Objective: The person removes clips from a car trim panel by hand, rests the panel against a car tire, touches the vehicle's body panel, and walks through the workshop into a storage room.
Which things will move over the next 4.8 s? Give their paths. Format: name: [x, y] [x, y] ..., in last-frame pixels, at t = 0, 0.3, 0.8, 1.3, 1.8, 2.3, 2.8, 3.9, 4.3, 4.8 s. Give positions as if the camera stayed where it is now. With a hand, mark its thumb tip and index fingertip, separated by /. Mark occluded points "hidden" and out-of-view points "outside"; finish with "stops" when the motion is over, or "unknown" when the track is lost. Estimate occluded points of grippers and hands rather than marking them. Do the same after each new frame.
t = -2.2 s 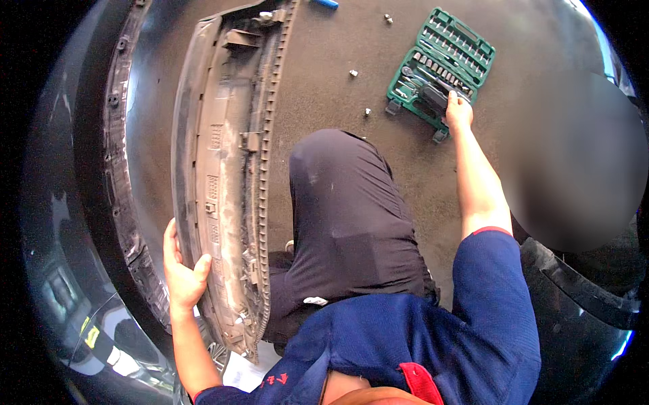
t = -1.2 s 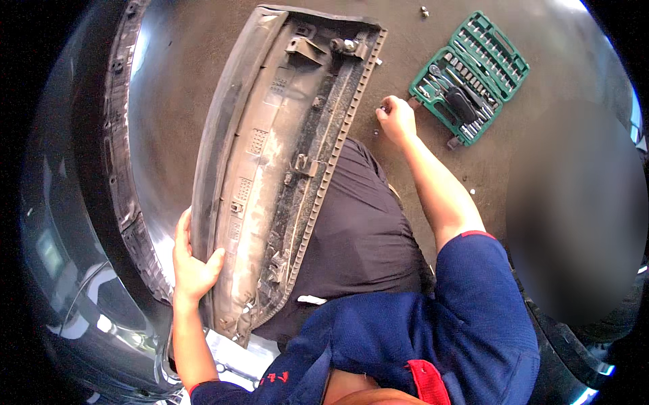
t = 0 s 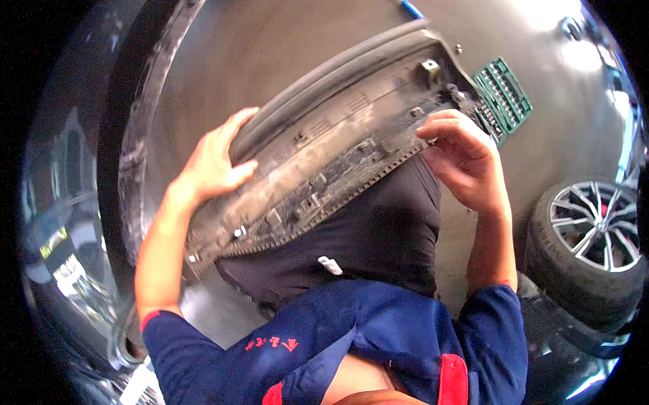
long black car trim panel with red stripe: [324, 157] [309, 160] [280, 180] [269, 187] [268, 190] [269, 189] [272, 189] stops
small white plastic trim clip: [383, 155] [366, 182] [315, 195] [318, 189] stops
right hand: [433, 151]/[423, 134] [375, 189]/[362, 176] [320, 207]/[307, 190] [320, 203]/[311, 183] [322, 200]/[313, 183] [320, 192]/[313, 186] [321, 192]/[314, 185] [320, 192]/[310, 185] [323, 193]/[313, 186] [332, 204]/[315, 186]

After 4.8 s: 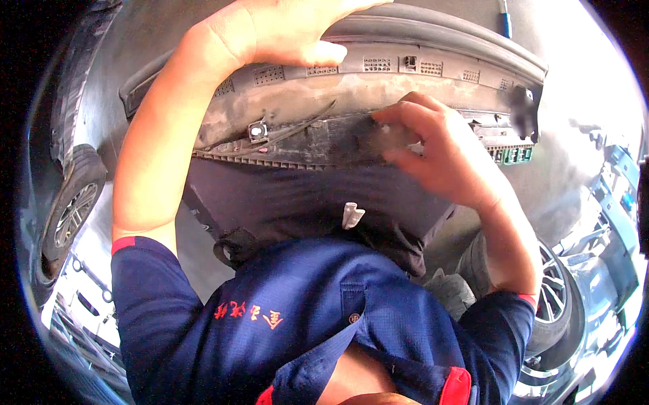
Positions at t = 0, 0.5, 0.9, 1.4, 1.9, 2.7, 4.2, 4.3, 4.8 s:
long black car trim panel with red stripe: [337, 93] [335, 89] [338, 91] [340, 91] [335, 92] [338, 90] [380, 12] [360, 8] [344, 23]
small white plastic trim clip: [385, 130] [384, 133] [383, 136] hidden hidden hidden [294, 105] [283, 110] [267, 119]
left hand: [345, 45]/outside [338, 44]/outside [341, 47]/outside [345, 47]/outside [341, 45]/outside [337, 47]/outside outside outside outside
right hand: [397, 152]/[386, 121] [388, 147]/[381, 125] [392, 147]/[394, 123] [391, 172]/[391, 128] [386, 166]/[392, 129] [383, 167]/[393, 132] [485, 169]/[498, 156] [475, 145]/[477, 139] [414, 169]/[414, 171]

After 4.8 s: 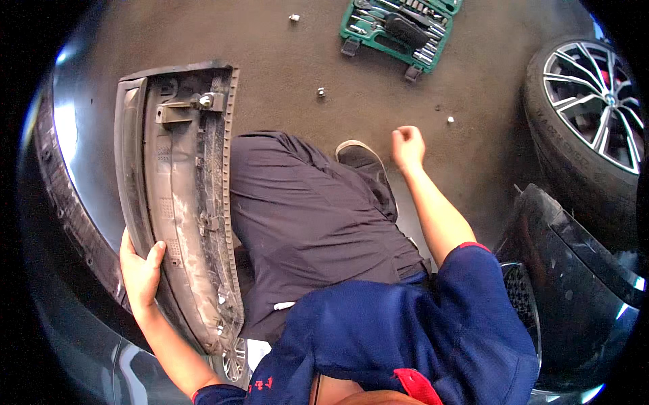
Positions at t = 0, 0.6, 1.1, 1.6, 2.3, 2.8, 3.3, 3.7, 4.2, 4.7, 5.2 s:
long black car trim panel with red stripe: [185, 208] [193, 212] [196, 211] [196, 206] [168, 214] [172, 246] [186, 272] [186, 299] [183, 303] [191, 306] [177, 293]
small white plastic trim clip: [221, 299] [225, 296] [225, 300] [225, 299] [206, 280] [206, 288] [209, 281] [202, 307] [213, 327] [225, 347] [226, 351]
small white plastic trim clip: [294, 18] [294, 18] [263, 22] [278, 11] [287, 17] hidden hidden hidden hidden hidden hidden
left hand: [158, 243]/[141, 219] [163, 244]/[144, 214] [164, 245]/[145, 219] [166, 244]/[148, 217] [146, 261]/[123, 236] [143, 259]/[127, 237] [145, 246]/[139, 225] [129, 268]/[131, 235] [146, 289]/[138, 256] [168, 308]/[150, 275] [171, 319]/[148, 291]
right hand: [401, 131]/[405, 130] [341, 111]/[344, 94] [277, 27]/[287, 8] [293, 10]/[295, 8] [303, 17]/[310, 11] [318, 106]/[317, 95] [308, 165]/[309, 153] [235, 323]/[229, 301] [285, 274]/[287, 257] [380, 209]/[383, 200] [339, 154]/[339, 144]

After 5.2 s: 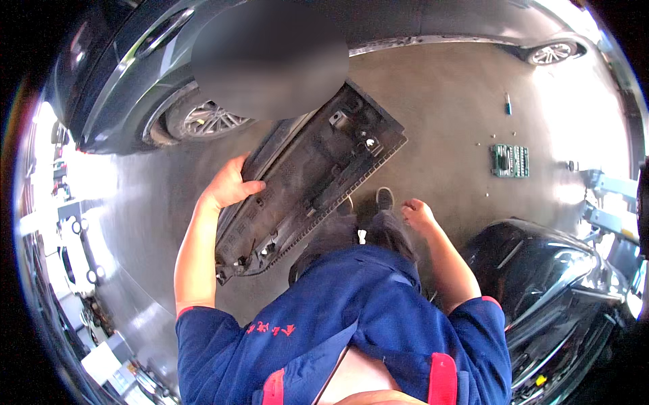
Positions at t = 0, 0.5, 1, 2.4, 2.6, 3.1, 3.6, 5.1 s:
long black car trim panel with red stripe: [299, 182] [284, 199] [281, 205] [275, 220] [269, 225] [228, 245] [217, 239] [171, 181]
small white plastic trim clip: [270, 248] [270, 262] [272, 266] [279, 264] [279, 262] [239, 278] [226, 265] [182, 201]
left hand: [262, 188]/[260, 156] [251, 195]/[234, 164] [249, 195]/[236, 167] [259, 199]/[243, 173] [255, 200]/[238, 176] [216, 239]/[209, 226] [202, 230]/[198, 221] [179, 164]/[183, 154]
right hand: [405, 209]/[404, 206] [421, 161]/[420, 161] [358, 147]/[365, 136] [360, 164]/[355, 158] [362, 165]/[358, 160] [283, 190]/[283, 185] [245, 209]/[247, 206] [174, 191]/[168, 186]

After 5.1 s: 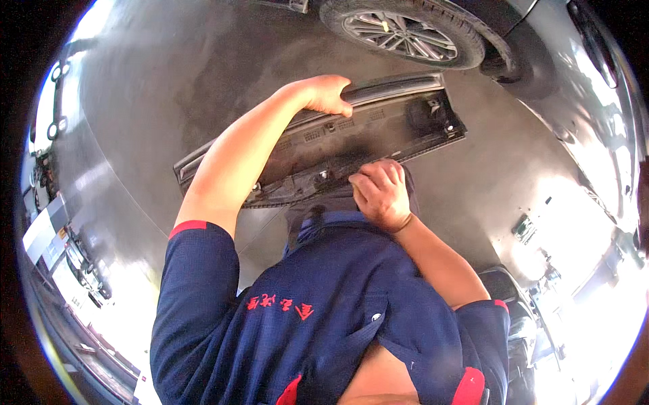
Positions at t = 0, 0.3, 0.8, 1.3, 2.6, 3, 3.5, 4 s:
long black car trim panel with red stripe: [330, 142] [323, 141] [321, 140] [355, 149] [404, 84] [386, 69] [385, 64] [389, 61]
left hand: [347, 114]/[345, 88] [347, 112]/[347, 91] [351, 118]/[354, 91] [362, 133]/[365, 105] [372, 83]/[371, 79] [374, 68]/[373, 59] [373, 61]/[371, 55] [373, 58]/[371, 52]
right hand: [358, 187]/[354, 176] [351, 177]/[342, 158] [346, 181]/[336, 164] [355, 186]/[354, 179] [393, 87]/[396, 83] [364, 143]/[365, 140] [358, 133]/[357, 132] [365, 132]/[364, 131]

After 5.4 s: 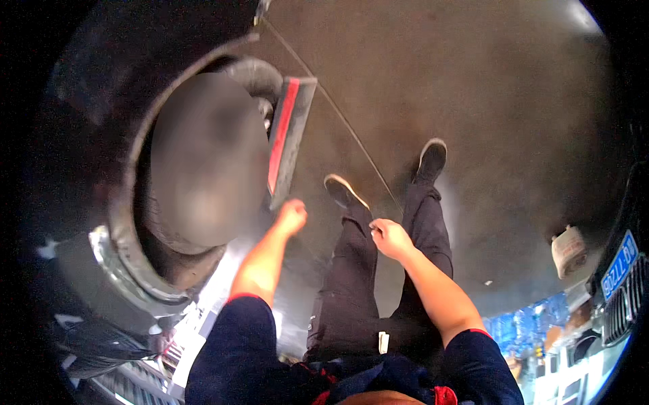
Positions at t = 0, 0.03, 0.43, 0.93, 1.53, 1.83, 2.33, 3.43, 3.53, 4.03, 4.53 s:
left hand: [297, 209]/[299, 206] [306, 216]/[308, 212] [328, 158]/[329, 155] outside unknown
right hand: [375, 229]/[374, 224] [384, 226]/[382, 220] [512, 198]/[508, 195] [532, 190]/[527, 189] [585, 94]/[580, 93] [582, 80]/[578, 81] [559, 33]/[552, 32] [568, 12]/[563, 9] unknown

